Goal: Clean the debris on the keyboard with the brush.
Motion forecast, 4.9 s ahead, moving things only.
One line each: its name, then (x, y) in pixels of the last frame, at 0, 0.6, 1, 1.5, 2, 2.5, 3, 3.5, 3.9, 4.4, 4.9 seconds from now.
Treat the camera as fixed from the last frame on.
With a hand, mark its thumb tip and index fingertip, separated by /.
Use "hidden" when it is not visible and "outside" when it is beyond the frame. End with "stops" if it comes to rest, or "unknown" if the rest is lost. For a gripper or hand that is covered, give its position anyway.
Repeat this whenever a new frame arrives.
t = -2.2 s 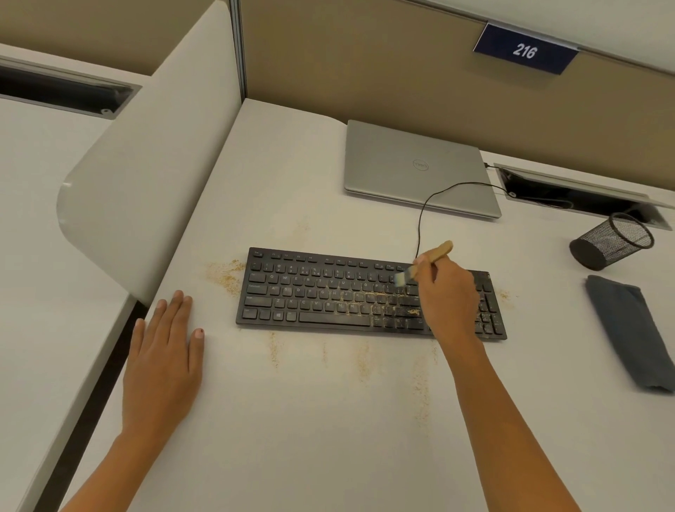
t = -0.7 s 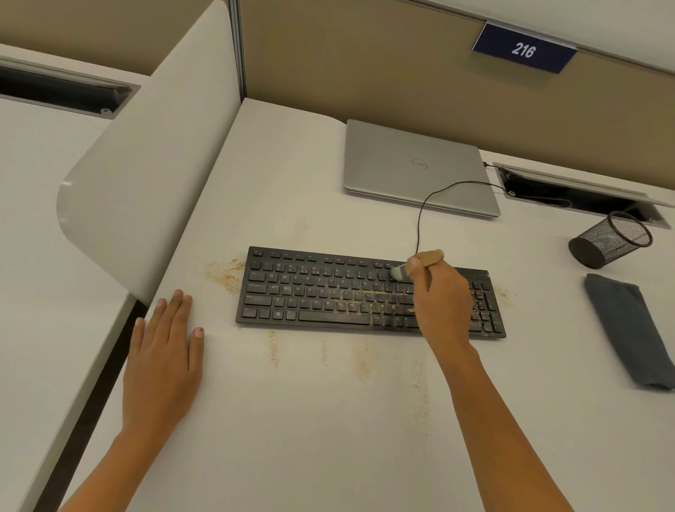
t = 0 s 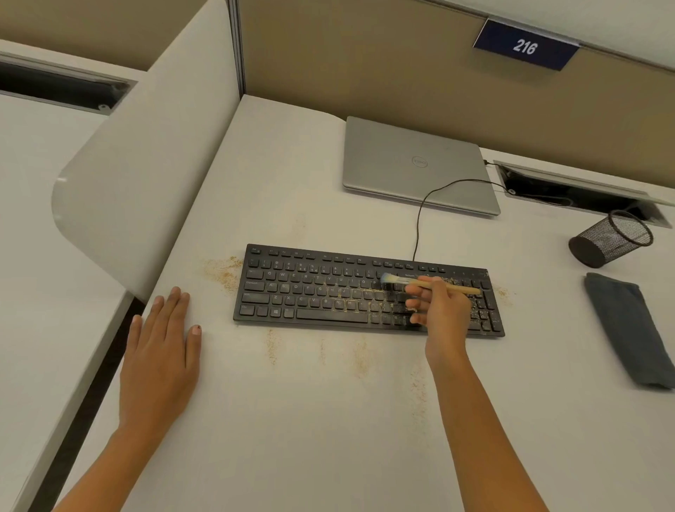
small wooden-handled brush: (428, 284) (437, 295) (439, 294) (353, 278) (363, 278) (306, 262) (343, 248) (335, 241) (317, 244) (352, 238) (341, 247)
right hand: (437, 282)/(418, 280) (445, 291)/(422, 287) (449, 285)/(422, 290) (364, 271)/(345, 283) (369, 269)/(350, 281) (312, 253)/(303, 264) (344, 239)/(341, 257) (331, 230)/(327, 243) (315, 244)/(328, 249) (347, 224)/(347, 243) (338, 241)/(338, 254)

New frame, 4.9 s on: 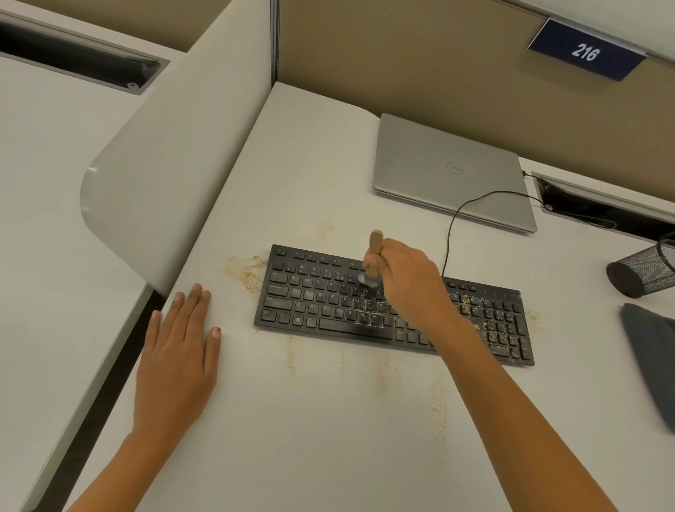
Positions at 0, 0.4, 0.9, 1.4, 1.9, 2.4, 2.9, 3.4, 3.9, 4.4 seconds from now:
small wooden-handled brush: (373, 259) (395, 260) (383, 269) (385, 281) (374, 296) (373, 292) (384, 300) (352, 313) (399, 308) (390, 300)
right hand: (371, 253)/(369, 265) (394, 251)/(389, 267) (388, 261)/(384, 291) (387, 267)/(379, 295) (375, 286)/(370, 297) (379, 285)/(375, 298) (385, 289)/(379, 302) (361, 306)/(350, 316) (401, 293)/(397, 318) (393, 291)/(390, 316)

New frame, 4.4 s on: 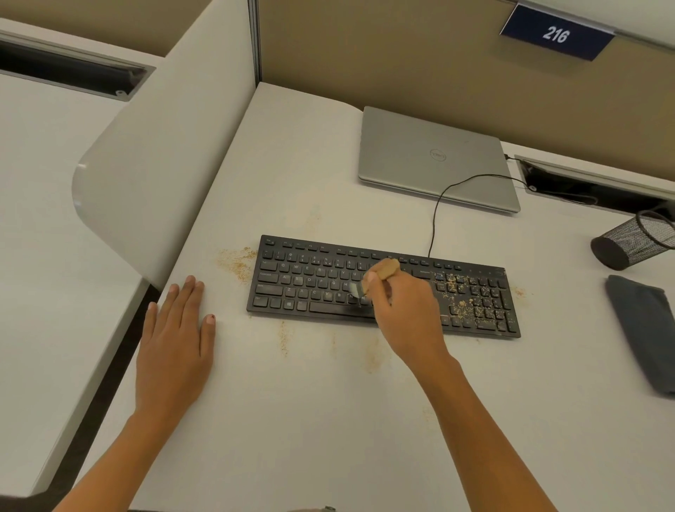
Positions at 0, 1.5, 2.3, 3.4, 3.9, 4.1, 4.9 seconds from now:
small wooden-handled brush: (373, 278) (369, 263) (362, 282) (412, 293) (407, 315) (385, 324) (411, 306)
right hand: (376, 268)/(374, 293) (366, 251)/(369, 276) (359, 262)/(362, 288) (414, 281)/(408, 303) (411, 316)/(399, 314) (389, 324)/(377, 325) (413, 297)/(402, 312)

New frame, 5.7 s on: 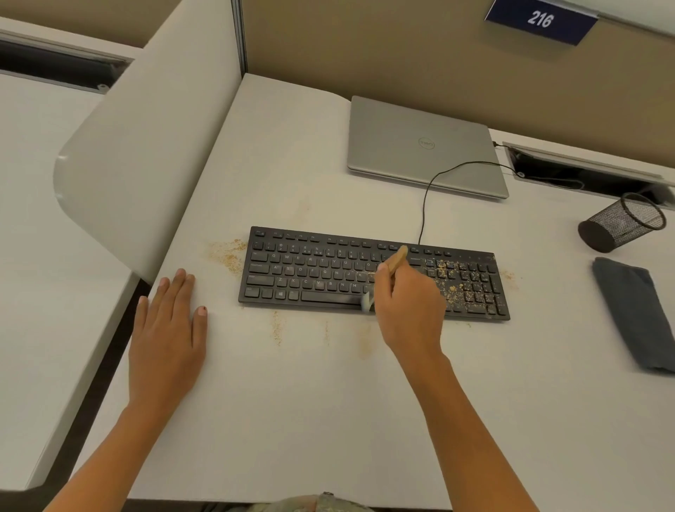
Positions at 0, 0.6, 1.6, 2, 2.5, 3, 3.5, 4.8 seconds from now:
small wooden-handled brush: (385, 276) (372, 259) (366, 254) (374, 247) (385, 237) (391, 255) (384, 256) (413, 275)
right hand: (387, 261)/(384, 292) (370, 248)/(369, 274) (364, 243)/(364, 268) (372, 242)/(375, 253) (384, 231)/(386, 257) (389, 239)/(388, 261) (391, 252)/(385, 262) (410, 259)/(410, 288)

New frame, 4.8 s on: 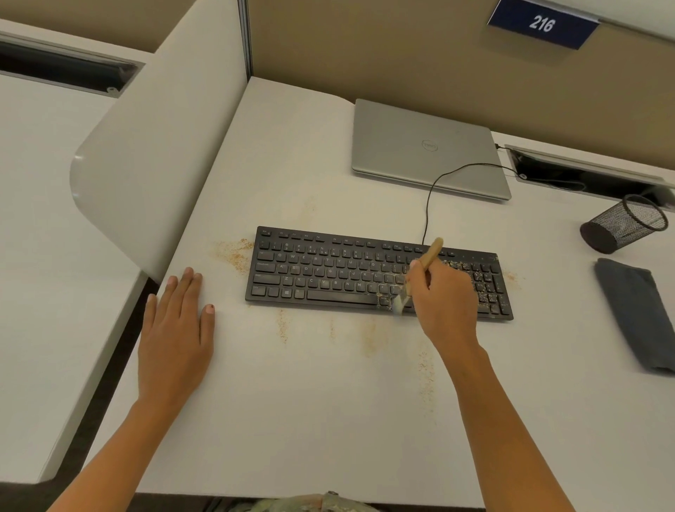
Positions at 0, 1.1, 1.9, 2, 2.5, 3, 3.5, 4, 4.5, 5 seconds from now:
small wooden-handled brush: (418, 274) (400, 291) (434, 274) (423, 289) (417, 280) (402, 304) (425, 305) (453, 277) (417, 257) (438, 263)
right hand: (416, 259)/(415, 288) (400, 275)/(393, 303) (432, 269)/(427, 298) (423, 274)/(422, 303) (409, 278)/(400, 294) (402, 301)/(385, 302) (438, 302)/(428, 303) (460, 273)/(448, 285) (414, 256)/(405, 269) (439, 260)/(428, 269)

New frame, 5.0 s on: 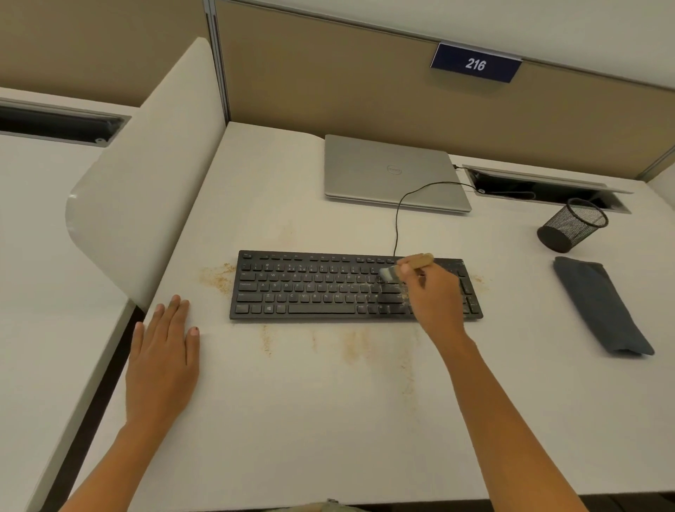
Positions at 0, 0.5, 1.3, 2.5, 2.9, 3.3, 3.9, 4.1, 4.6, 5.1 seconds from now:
small wooden-handled brush: (406, 267) (395, 280) (370, 271) (389, 270) (425, 269) (423, 281) (432, 312) (442, 319) (446, 323) (444, 302)
right hand: (406, 264)/(399, 273) (396, 262)/(395, 285) (366, 266)/(360, 277) (398, 262)/(392, 271) (424, 259)/(424, 279) (423, 266)/(423, 290) (433, 309)/(414, 313) (449, 321)/(432, 315) (449, 322)/(435, 313) (444, 294)/(422, 304)

